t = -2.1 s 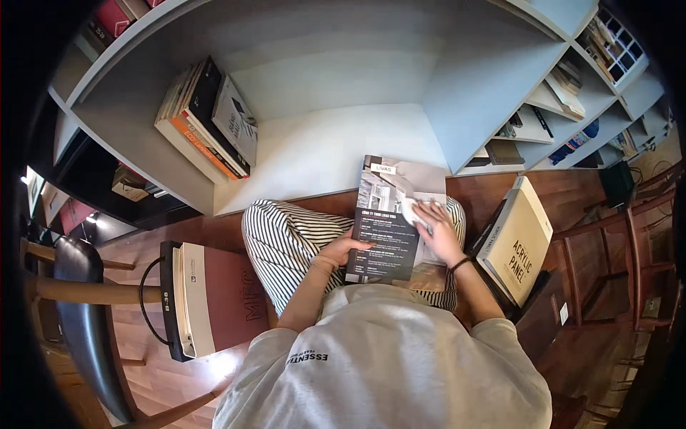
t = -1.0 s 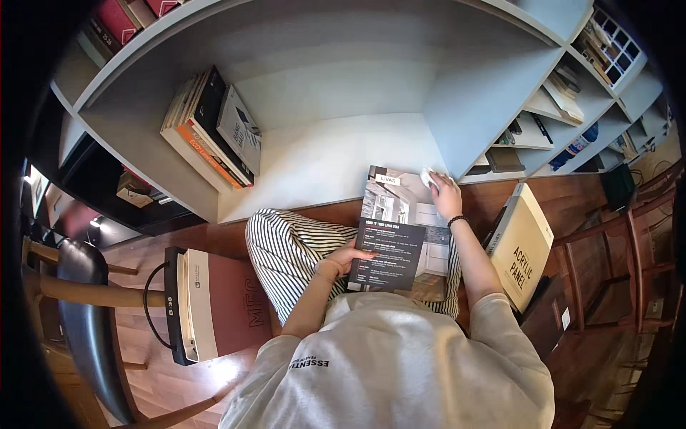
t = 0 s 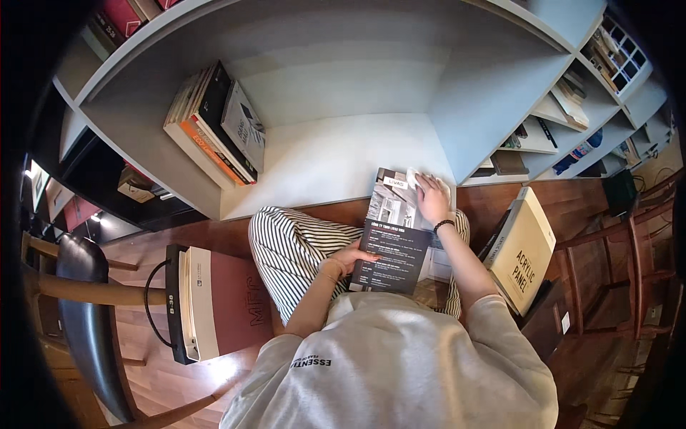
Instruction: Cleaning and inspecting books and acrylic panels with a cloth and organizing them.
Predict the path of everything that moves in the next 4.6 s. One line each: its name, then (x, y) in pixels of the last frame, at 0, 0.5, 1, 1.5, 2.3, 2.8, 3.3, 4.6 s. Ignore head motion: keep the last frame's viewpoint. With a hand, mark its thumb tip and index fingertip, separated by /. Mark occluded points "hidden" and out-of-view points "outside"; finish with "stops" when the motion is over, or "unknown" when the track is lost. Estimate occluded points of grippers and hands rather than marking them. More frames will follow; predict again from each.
grey LIVAS catalogue: (402, 234) (405, 232) (405, 236) (407, 236) (418, 223) (404, 236) (283, 227) (282, 247)
white cleaning cloth: (419, 180) (389, 231) (388, 198) (375, 182) (324, 193) (393, 144) (350, 167) (351, 126)
left hand: (376, 259)/(381, 239) (375, 261)/(380, 239) (373, 262)/(378, 240) (376, 262)/(380, 241) (385, 259)/(392, 244) (382, 261)/(390, 241) (281, 275)/(275, 260) (277, 291)/(268, 280)
right hand: (419, 187)/(417, 175) (392, 246)/(385, 232) (391, 210)/(386, 196) (381, 194)/(373, 182) (326, 201)/(314, 188) (391, 135)/(387, 132) (353, 165)/(355, 149) (350, 132)/(342, 127)

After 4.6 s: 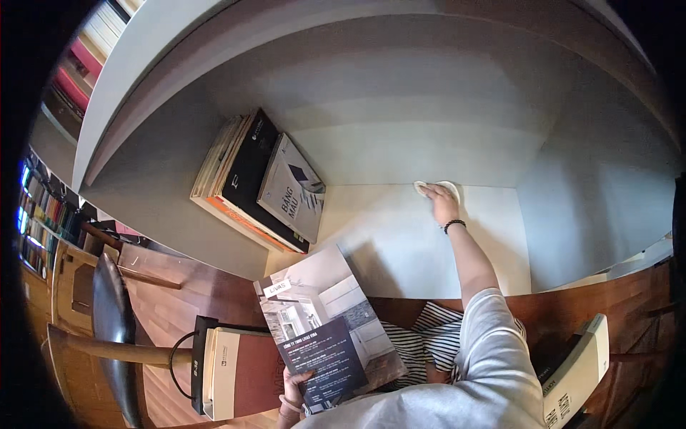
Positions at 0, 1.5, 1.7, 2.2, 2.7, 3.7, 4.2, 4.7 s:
grey LIVAS catalogue: (327, 327) (322, 334) (332, 325) (335, 332) (335, 330) (332, 336) (331, 333) (299, 246)
white cleaning cloth: (433, 190) (502, 197) (508, 215) (478, 267) (397, 276) (428, 300) (474, 350) (457, 364)
left hand: (310, 372)/(304, 357) (286, 367)/(283, 350) (297, 365)/(294, 346) (308, 362)/(310, 343) (305, 358)/(309, 340) (305, 360)/(310, 340) (330, 349)/(326, 334) (328, 287)/(313, 276)
right hand: (430, 198)/(422, 189) (504, 205)/(501, 192) (510, 228)/(504, 212) (468, 282)/(474, 262) (404, 288)/(388, 275) (437, 301)/(433, 272) (498, 343)/(486, 337) (477, 366)/(467, 354)

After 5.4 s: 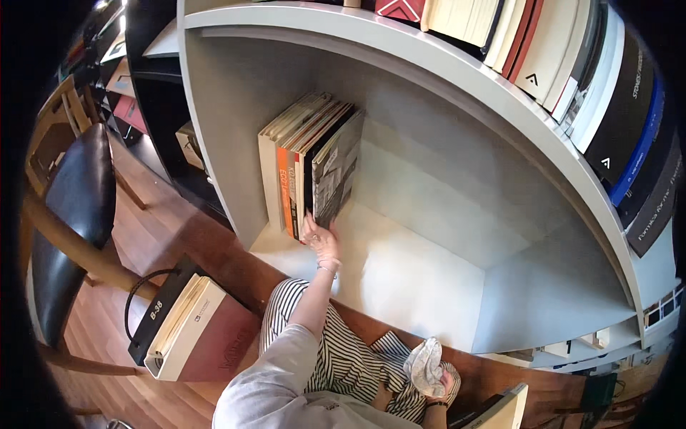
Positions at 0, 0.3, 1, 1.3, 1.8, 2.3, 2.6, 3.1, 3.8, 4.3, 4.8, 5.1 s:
grey LIVAS catalogue: (337, 168) (341, 193) stops
white cleaning cloth: (426, 368) (431, 367) (438, 367) (438, 367) (438, 368) (307, 342) (283, 348) (339, 361) outside (450, 423) (474, 387) (467, 375)
pink and white MFC binder: (206, 335) (206, 335) (206, 335) (219, 351) (226, 344) (232, 346) (238, 344) (279, 333) (453, 426) (414, 393) stops
left hand: (333, 219)/(306, 214) (327, 261)/(290, 249) (198, 374)/(164, 363) (206, 386)/(162, 378) (210, 380)/(166, 374) (224, 389)/(192, 377) (229, 388)/(202, 374) (232, 394)/(191, 356) (465, 420)/(470, 395) (394, 348)/(405, 350) (407, 352)/(414, 364) unknown
right hand: (446, 370)/(436, 366) (450, 368)/(439, 360) (458, 366)/(448, 355) (457, 367)/(448, 354) (459, 366)/(448, 354) (299, 330)/(298, 300) (265, 339)/(256, 310) (350, 348)/(347, 319) outside (480, 404)/(482, 394) (484, 384)/(498, 374) (466, 378)/(480, 365)

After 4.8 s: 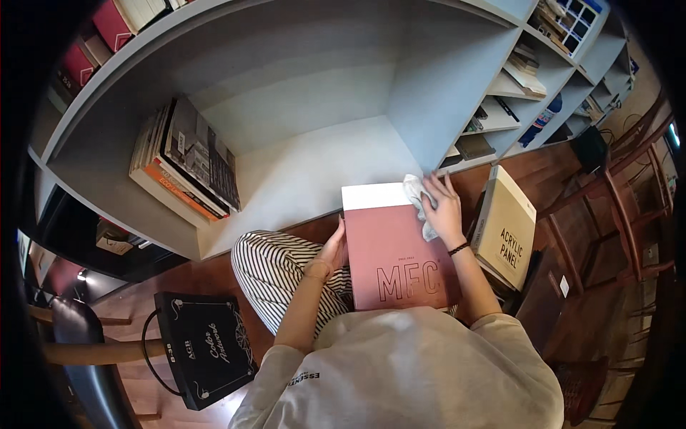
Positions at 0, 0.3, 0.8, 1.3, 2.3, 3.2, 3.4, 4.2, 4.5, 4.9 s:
white cleaning cloth: (420, 201) (409, 195) (378, 216) (376, 215) (364, 198) (342, 190) (341, 211) (346, 206) (343, 208) (346, 196)
right hand: (425, 192)/(433, 176) (410, 198)/(412, 180) (390, 223)/(380, 209) (388, 223)/(379, 212) (370, 203)/(359, 193) (355, 194)/(343, 187) (358, 211)/(344, 207) (342, 212)/(347, 205) (340, 216)/(344, 200) (339, 201)/(343, 187)

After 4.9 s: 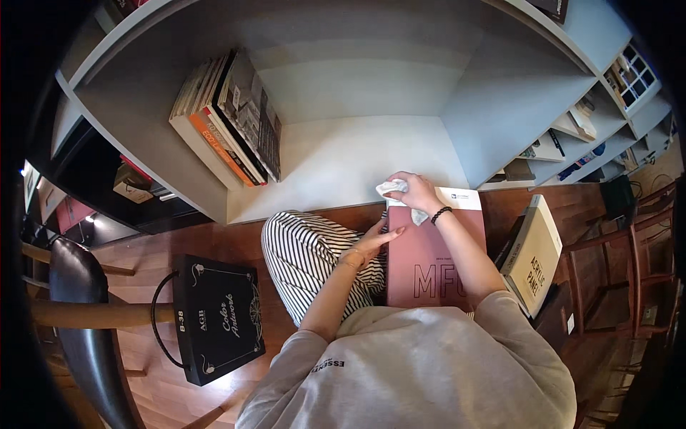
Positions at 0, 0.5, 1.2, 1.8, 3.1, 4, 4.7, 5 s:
white cleaning cloth: (396, 190) (393, 188) (434, 186) (396, 219) (451, 225) (420, 269) (401, 291) (404, 280)
pink and white MFC binder: (435, 247) (434, 246) (433, 248) (428, 247) (445, 238) stops
left hand: (402, 230)/(397, 219) (400, 231)/(395, 220) (393, 224)/(393, 218) (369, 216)/(385, 221) (400, 256)/(405, 238) (400, 262)/(406, 241) (393, 245)/(413, 252) (394, 244)/(412, 247)
right hand: (389, 193)/(394, 180) (389, 188)/(395, 181) (434, 185)/(438, 180) (403, 227)/(396, 211) (457, 240)/(456, 220) (430, 276)/(426, 269) (406, 294)/(401, 286) (409, 280)/(408, 274)

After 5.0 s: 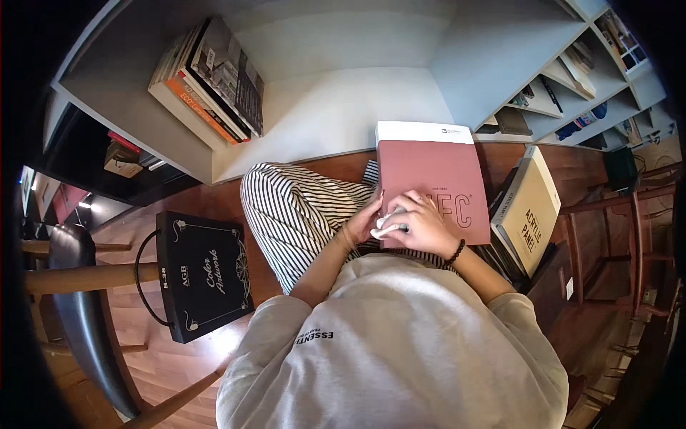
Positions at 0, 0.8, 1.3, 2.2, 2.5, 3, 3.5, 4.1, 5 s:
white cleaning cloth: (386, 225) (391, 203) (412, 184) (430, 183) (423, 155) (430, 160) (427, 146) (401, 190) (428, 192)
pink and white MFC binder: (431, 183) (426, 184) (424, 183) (421, 186) (416, 182) (417, 183) (413, 179) (415, 177) hidden
right hand: (391, 226)/(389, 219) (400, 214)/(394, 206) (420, 196)/(413, 183) (443, 194)/(435, 178) (435, 163)/(426, 150) (441, 173)/(432, 158) (438, 155)/(428, 142) (417, 202)/(407, 183) (434, 195)/(425, 174)

